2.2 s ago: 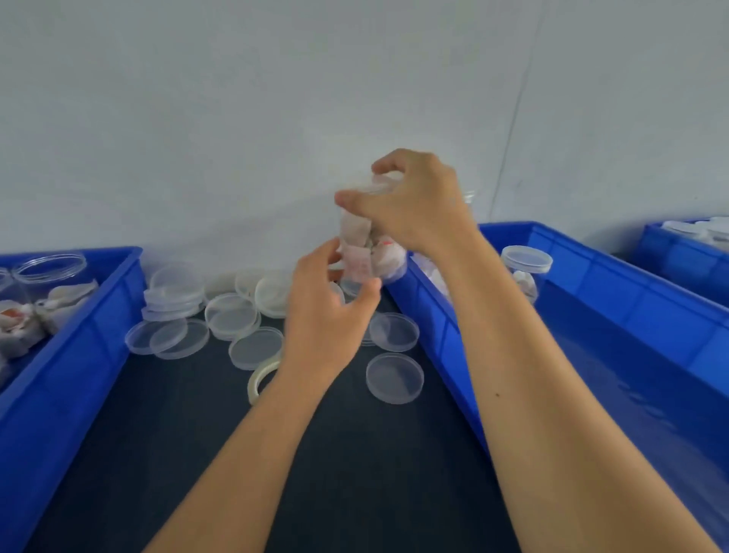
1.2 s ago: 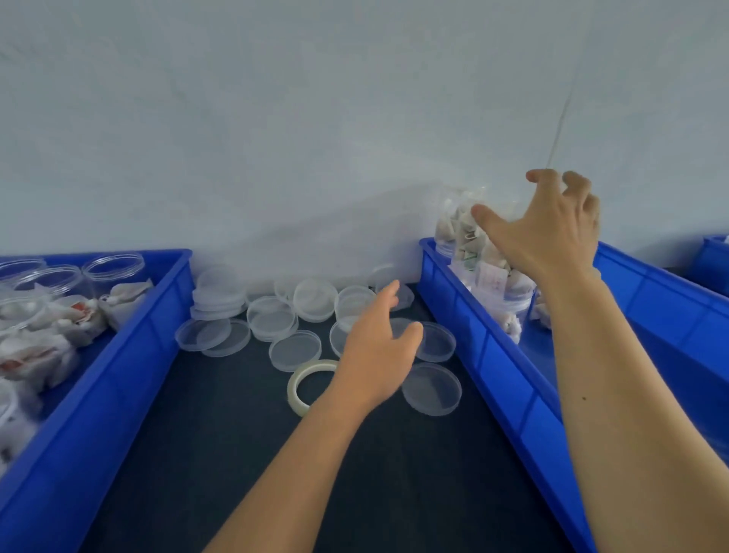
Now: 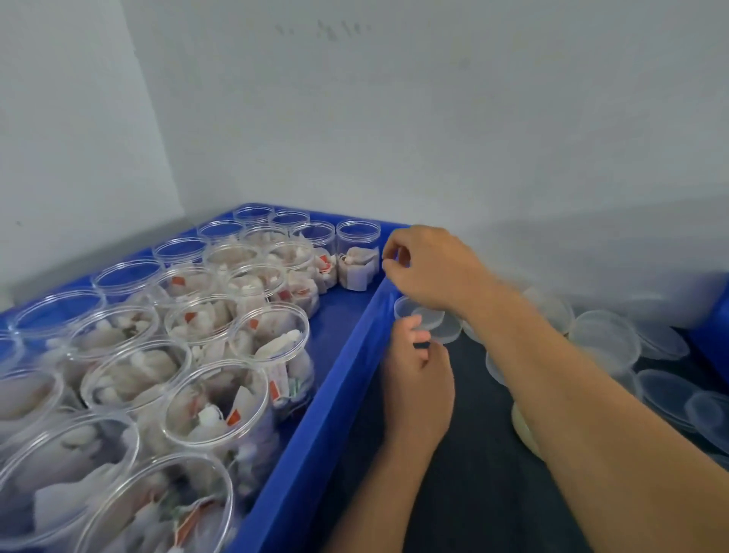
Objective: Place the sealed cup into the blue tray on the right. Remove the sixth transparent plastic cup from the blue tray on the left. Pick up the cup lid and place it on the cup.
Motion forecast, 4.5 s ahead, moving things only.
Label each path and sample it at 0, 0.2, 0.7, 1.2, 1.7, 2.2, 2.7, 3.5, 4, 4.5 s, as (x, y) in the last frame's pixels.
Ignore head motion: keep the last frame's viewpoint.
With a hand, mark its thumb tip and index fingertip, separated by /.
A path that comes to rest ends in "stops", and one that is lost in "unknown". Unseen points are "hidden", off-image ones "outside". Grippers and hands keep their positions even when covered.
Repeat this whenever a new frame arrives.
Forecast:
clear plastic cup of tea bags: (358, 255) (354, 256) (365, 262) (472, 257) (473, 361) (472, 354) (480, 357) (501, 368) stops
round translucent lid: (499, 367) (499, 367) (499, 367) (499, 367) (509, 365) (520, 363) (572, 309) (518, 335) stops
left hand: (430, 339)/(427, 313) (415, 336)/(397, 298) (419, 335)/(392, 299) (479, 364)/(430, 317) (516, 388)/(458, 328) (520, 395)/(463, 320) (521, 383)/(468, 320) (553, 400)/(492, 324) (541, 386)/(478, 320) (542, 390)/(484, 319)
right hand: (389, 260)/(386, 263) (361, 248)/(357, 227) (384, 244)/(375, 234) (505, 240)/(500, 234) (530, 320)/(526, 304) (516, 378)/(521, 384) (629, 277)/(608, 282) (544, 303)/(536, 311) (525, 341)/(517, 318) (538, 359)/(520, 327)

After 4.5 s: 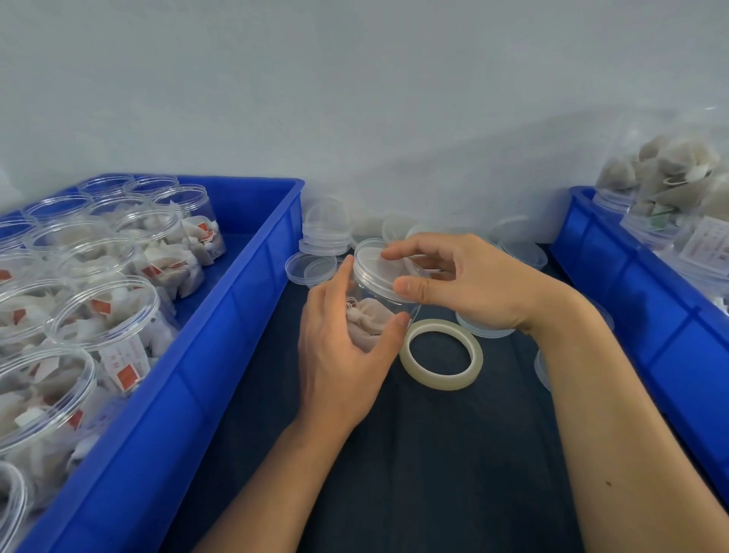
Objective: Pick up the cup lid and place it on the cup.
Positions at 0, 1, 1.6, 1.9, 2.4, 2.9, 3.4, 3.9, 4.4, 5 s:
clear plastic cup of tea bags: (379, 302) (390, 307) (393, 308) (392, 308) stops
round translucent lid: (387, 269) (402, 278) (406, 280) (405, 280) (402, 279) stops
left hand: (401, 314)/(350, 258) (421, 324)/(368, 260) (424, 327)/(371, 262) (426, 329)/(373, 262) (423, 327)/(372, 261) (421, 324)/(369, 261) (421, 324)/(371, 259) (425, 326)/(372, 263) (424, 333)/(374, 261) (425, 335)/(373, 263)
right hand: (394, 285)/(382, 259) (397, 242)/(381, 251) (396, 242)/(391, 255) (379, 265)/(385, 251) (381, 273)/(385, 246) (387, 294)/(378, 246) (383, 294)/(375, 243) (380, 299)/(377, 246) (379, 291)/(376, 247) (379, 294)/(375, 240)

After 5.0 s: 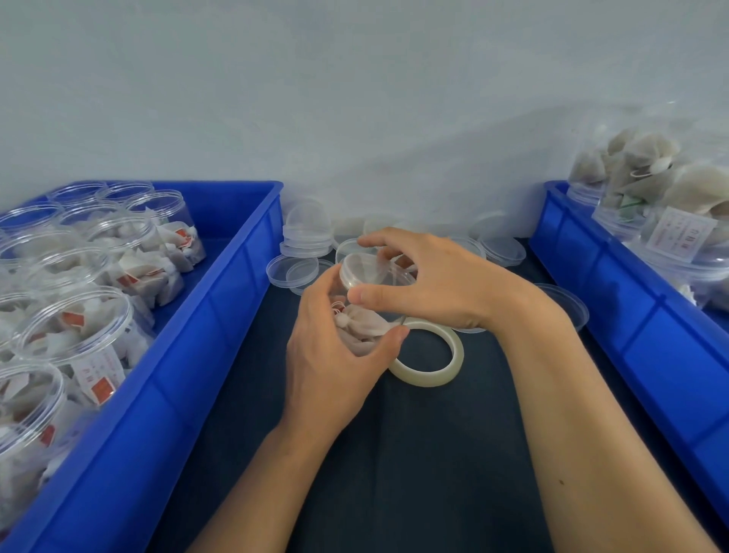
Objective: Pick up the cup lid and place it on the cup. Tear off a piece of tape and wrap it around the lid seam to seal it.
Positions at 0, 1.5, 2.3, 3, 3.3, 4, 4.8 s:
clear plastic cup of tea bags: (366, 308) (340, 300) stops
round translucent lid: (376, 275) (336, 272) stops
roll of clear tape: (425, 352) (422, 352) (408, 289) (409, 289) (410, 293) (415, 298) (422, 327)
left hand: (404, 333)/(350, 264) (382, 317)/(310, 267) (385, 300)/(372, 272) (368, 291)/(365, 276) (369, 292)/(366, 273) (365, 297)/(370, 299) (358, 302)/(338, 288)
right hand: (354, 295)/(352, 241) (389, 378)/(416, 361) (390, 293)/(403, 303) (400, 303)/(413, 299) (403, 307)/(415, 304) (396, 296)/(390, 281) (372, 295)/(379, 307)

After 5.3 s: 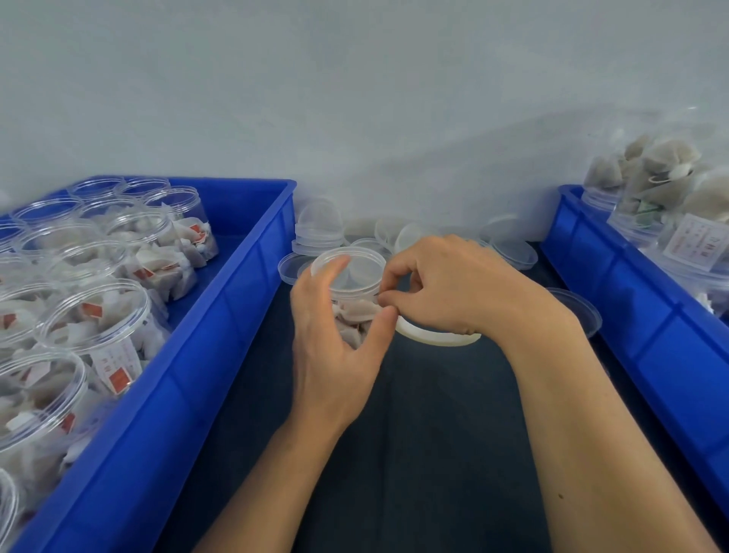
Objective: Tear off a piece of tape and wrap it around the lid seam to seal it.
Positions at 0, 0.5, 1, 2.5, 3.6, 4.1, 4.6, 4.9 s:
clear plastic cup of tea bags: (352, 300) (350, 299) (351, 300) (340, 317) (333, 323) (334, 323) (335, 334) (337, 334)
round translucent lid: (350, 269) (348, 268) (348, 268) (331, 268) (318, 270) (319, 267) (330, 278) (332, 277)
roll of clear tape: (437, 323) (433, 317) (435, 319) (396, 277) (387, 279) (386, 309) (401, 279) hidden
left hand: (388, 306)/(349, 257) (375, 292)/(359, 265) (361, 289)/(360, 265) (326, 274)/(330, 262) (325, 268)/(312, 265) (317, 268)/(299, 258) (332, 279)/(306, 257) (327, 280)/(307, 260)
right hand: (380, 293)/(388, 300) (380, 284)/(385, 288) (374, 280)/(388, 284) (377, 243)/(406, 266) (359, 255)/(396, 278) (350, 255)/(391, 297) (374, 264)/(412, 308) (367, 267)/(428, 297)

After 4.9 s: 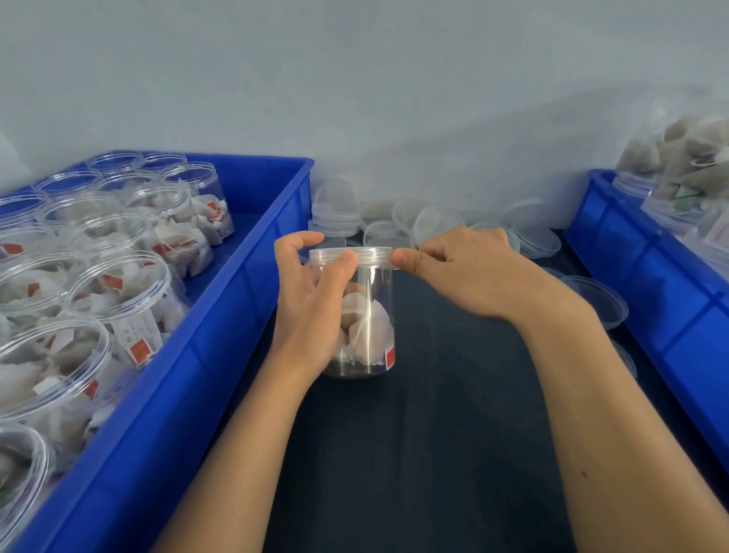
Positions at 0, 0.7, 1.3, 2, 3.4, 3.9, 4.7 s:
roll of clear tape: hidden hidden hidden hidden (415, 281) (429, 300) hidden
left hand: (348, 258)/(327, 237) (364, 253)/(363, 269) (372, 255)/(353, 263) (362, 260)/(345, 264) (350, 246)/(338, 259) (362, 256)/(339, 254) (331, 241)/(344, 260)
right hand: (390, 245)/(451, 279) (401, 253)/(439, 286) (387, 263)/(447, 283) (378, 268)/(426, 305) (372, 261)/(438, 280) (385, 265)/(417, 316) (390, 259)/(398, 295)

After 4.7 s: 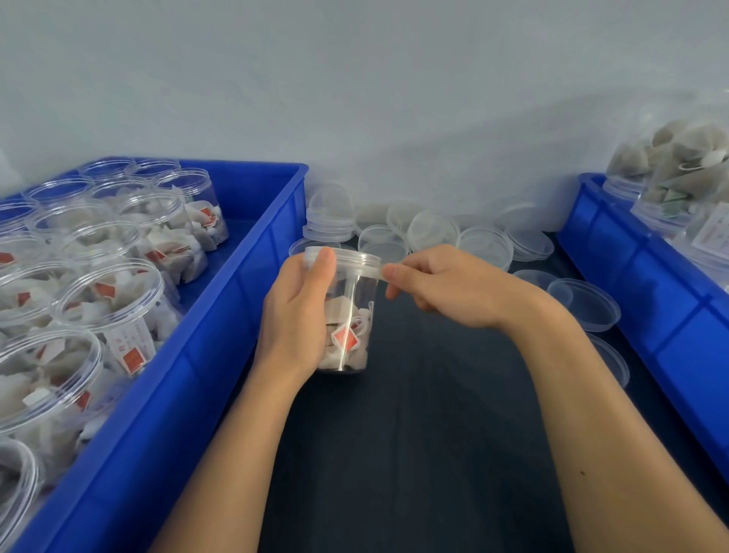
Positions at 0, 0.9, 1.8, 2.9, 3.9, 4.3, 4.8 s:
clear plastic cup of tea bags: (339, 311) (348, 318) (335, 315) (345, 314) (338, 313) (351, 320) (341, 314)
round translucent lid: (343, 259) (355, 265) (337, 262) (355, 263) (344, 261) (359, 264) (344, 261)
left hand: (325, 248)/(339, 265) (368, 265)/(336, 264) (334, 251)/(339, 264) (352, 258)/(359, 260) (323, 252)/(340, 276) (349, 255)/(344, 270) (333, 264)/(329, 252)
right hand: (385, 264)/(393, 300) (386, 273)/(421, 302) (371, 270)/(431, 287) (367, 279)/(408, 313) (380, 267)/(425, 290) (384, 271)/(416, 315) (369, 279)/(395, 314)

